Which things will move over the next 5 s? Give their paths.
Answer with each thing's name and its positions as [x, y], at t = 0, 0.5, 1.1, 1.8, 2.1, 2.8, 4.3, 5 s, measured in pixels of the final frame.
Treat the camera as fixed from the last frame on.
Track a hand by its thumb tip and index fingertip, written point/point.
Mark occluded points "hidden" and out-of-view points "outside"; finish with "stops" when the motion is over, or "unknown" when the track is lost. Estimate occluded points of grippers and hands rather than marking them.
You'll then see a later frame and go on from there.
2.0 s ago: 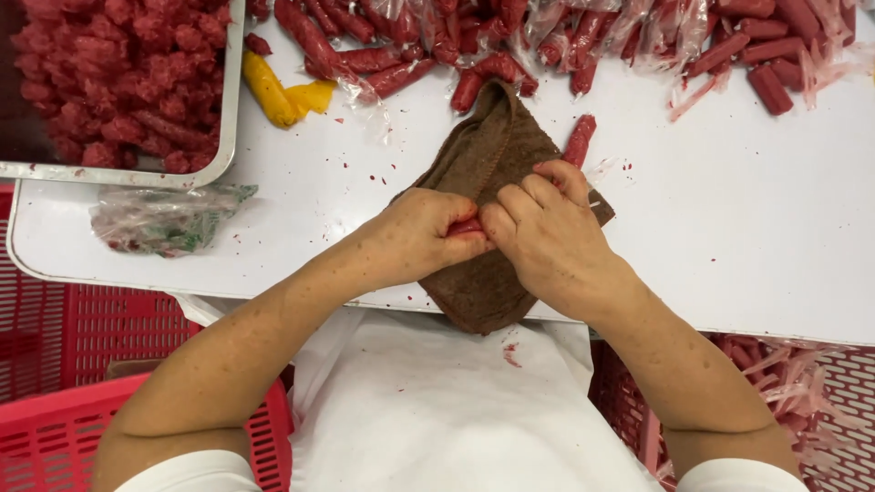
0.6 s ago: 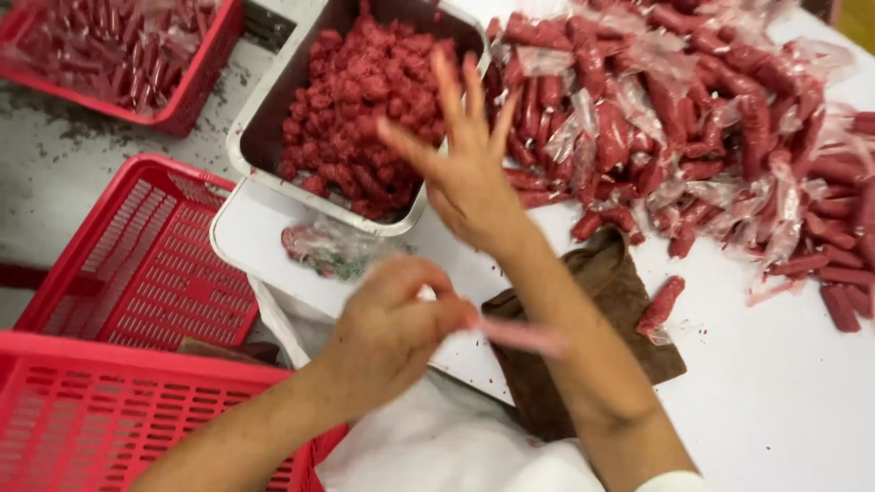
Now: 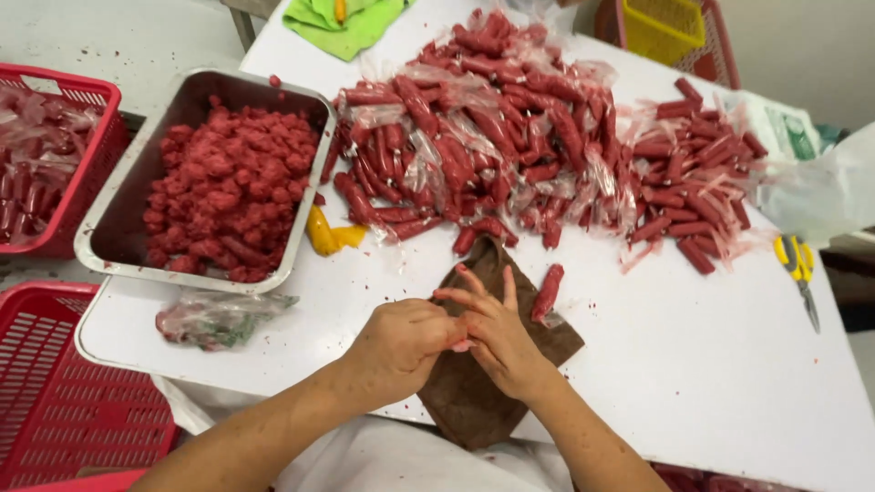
red sausage in plastic casing: [451, 338] [447, 368] [472, 332] [486, 369] [481, 363] [490, 354] hidden hidden
red sausage in plastic casing: [547, 292] [547, 292] [547, 292] [547, 292] [547, 292] [547, 292] [481, 361] [449, 366]
left hand: [447, 332]/[457, 344] [421, 432]/[419, 445] [499, 352]/[507, 365] [502, 409]/[491, 361] [496, 383]/[482, 360] [494, 319]/[492, 330] [508, 370]/[499, 366] [472, 379]/[459, 358]
right hand: [468, 333]/[454, 345] [447, 411]/[437, 411] [520, 341]/[514, 342] [493, 370]/[489, 377] [486, 361]/[480, 354] [482, 348]/[475, 349] [535, 358]/[509, 329] [494, 345]/[486, 360]

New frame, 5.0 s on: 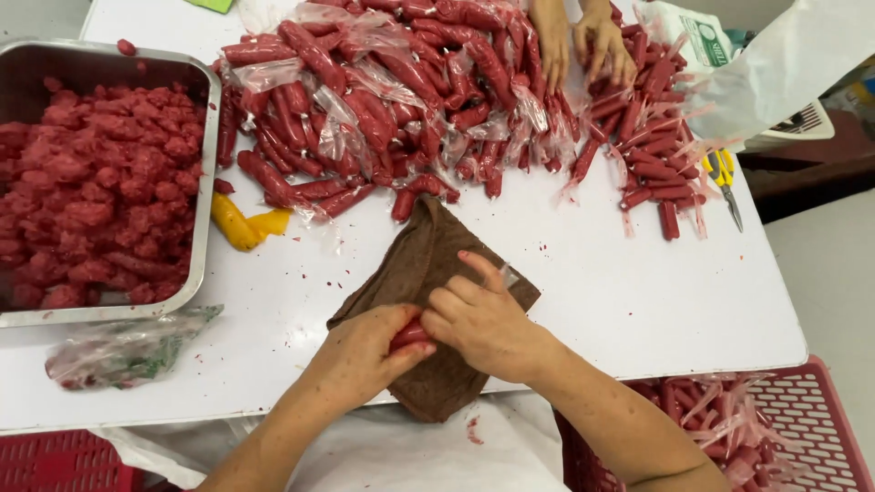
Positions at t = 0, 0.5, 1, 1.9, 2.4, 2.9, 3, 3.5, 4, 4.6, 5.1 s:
red sausage in plastic casing: [407, 336] [392, 361] [263, 439] [386, 317] [410, 317] [429, 313] [427, 307] [336, 350] [451, 427] [450, 336] [446, 320]
left hand: [430, 346]/[414, 328] [399, 399]/[405, 358] [228, 449]/[258, 430] [376, 306]/[382, 318] [382, 373]/[400, 367] [452, 272]/[466, 267] [449, 257]/[460, 257] [369, 343]/[394, 304] [431, 399]/[432, 397] [452, 318]/[447, 307] [461, 354]/[447, 324]
right hand: [446, 308]/[440, 325] [414, 332]/[413, 319] [225, 88]/[110, 128] [420, 289]/[426, 308] [399, 357]/[392, 346] [456, 291]/[424, 286] [456, 282]/[438, 286] [433, 319]/[436, 323] [484, 396]/[476, 405] [457, 333]/[457, 335] [443, 316]/[447, 303]

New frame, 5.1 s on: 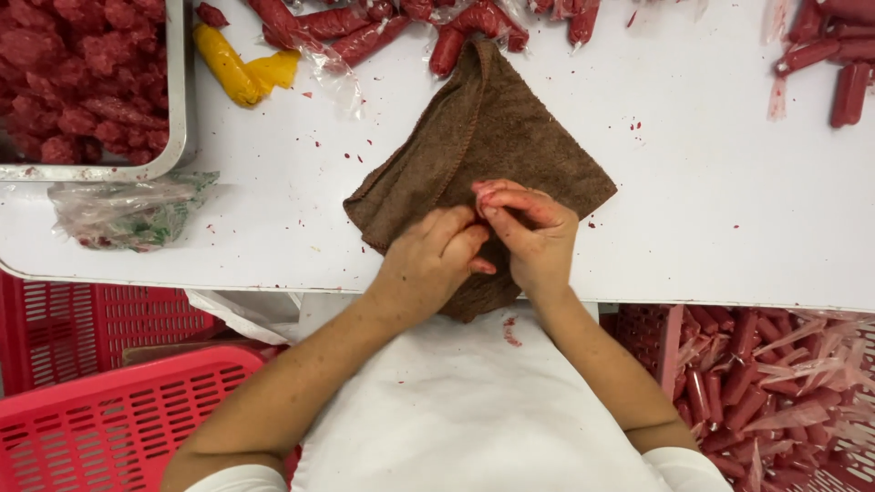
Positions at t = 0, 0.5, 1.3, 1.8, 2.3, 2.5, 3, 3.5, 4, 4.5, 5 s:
red sausage in plastic casing: [488, 212] [515, 241] hidden hidden hidden hidden hidden hidden hidden hidden hidden
red sausage in plastic casing: hidden hidden hidden [524, 204] [512, 214] [489, 236] [461, 229] [396, 254] [259, 323] [292, 311] [375, 301]
left hand: [497, 258]/[485, 220] [521, 215]/[519, 224] [579, 26]/[581, 7] [502, 228]/[514, 166] [517, 233]/[509, 209] [508, 247]/[481, 247] [473, 241]/[450, 239] [407, 296]/[414, 271] [235, 341]/[268, 312] [261, 286]/[262, 269] [408, 152]/[409, 141]
right hand: [481, 210]/[488, 194] [492, 232]/[486, 224] [622, 161]/[607, 142] [622, 120]/[594, 111] [638, 213]/[701, 147] [536, 236]/[507, 192] [511, 207]/[491, 221] [436, 218]/[426, 203] [283, 164]/[284, 150] [184, 193]/[119, 181] [439, 93]/[431, 112]

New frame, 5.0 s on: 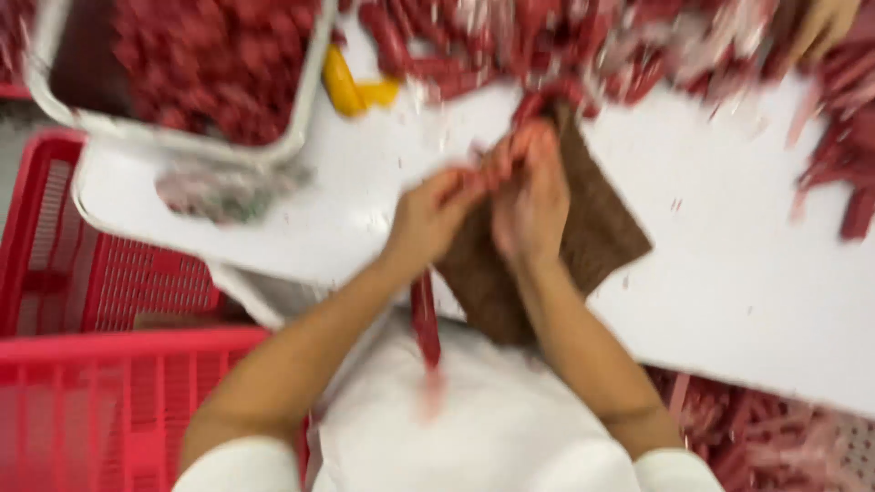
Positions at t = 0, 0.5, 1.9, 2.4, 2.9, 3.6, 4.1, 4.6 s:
red sausage in plastic casing: [424, 314] [425, 296] [590, 251] [561, 270] [553, 266] [473, 267] [516, 311] [523, 283]
left hand: [485, 187]/[485, 177] [362, 243]/[362, 224] [707, 213]/[716, 223] [606, 276]/[614, 273] [616, 263]/[597, 262] [458, 327]/[458, 343] [537, 297]/[551, 297] [570, 273]/[563, 284]
right hand: [537, 145]/[521, 158] [432, 328]/[409, 330] [614, 250]/[601, 243] [598, 266]/[566, 256] [552, 258]/[517, 260] [476, 323]/[463, 312] [579, 288]/[576, 294] [570, 270]/[566, 285]

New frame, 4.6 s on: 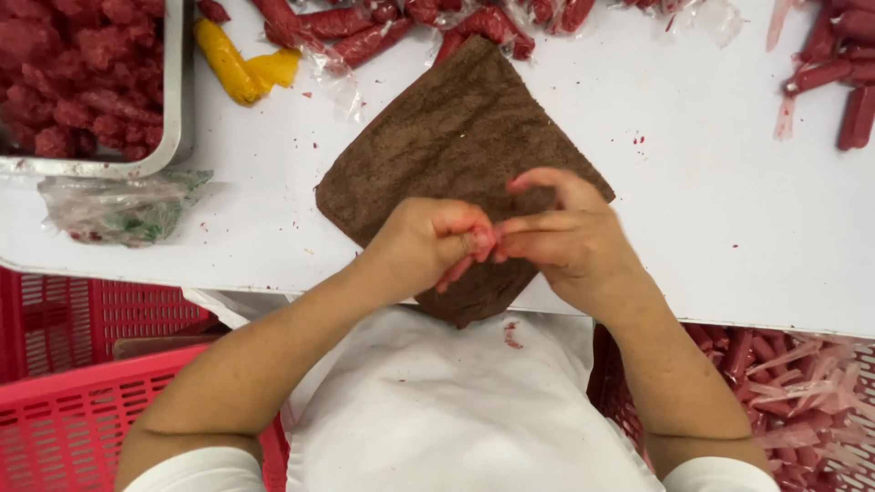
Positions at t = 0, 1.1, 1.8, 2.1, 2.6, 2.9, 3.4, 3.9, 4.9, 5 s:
red sausage in plastic casing: [472, 253] [472, 216] [792, 6] stops
red sausage in plastic casing: hidden hidden outside [660, 79] [457, 220] [420, 224] [385, 247] [202, 279] [455, 176] [517, 171]
left hand: [500, 238]/[495, 251] [492, 203]/[487, 197] outside [697, 55]/[677, 62] [481, 236]/[454, 243] [448, 236]/[404, 243] [394, 259]/[397, 267] [247, 279]/[273, 221] [469, 162]/[490, 136] [523, 152]/[535, 149]
right hand: [502, 235]/[502, 252] [471, 215]/[481, 190] [801, 88]/[834, 50] [701, 138]/[724, 68] [490, 247]/[462, 169] [490, 213]/[462, 218] [416, 197]/[437, 207] [304, 158]/[306, 152] [494, 160]/[480, 182] [518, 192]/[510, 212]

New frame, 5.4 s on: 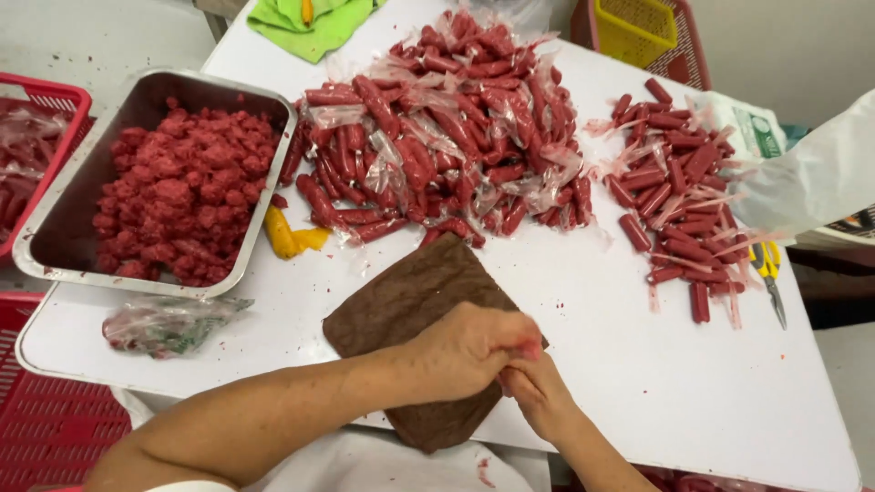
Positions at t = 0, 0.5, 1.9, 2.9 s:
red sausage in plastic casing: [517, 358] [444, 356] [461, 342] [493, 369]
left hand: [505, 352]/[528, 358] [422, 399]/[428, 416] [470, 357]/[461, 331] [496, 314]/[488, 321]
right hand: [510, 369]/[504, 391] [419, 399]/[418, 392] [469, 352]/[465, 348] [484, 336]/[477, 349]

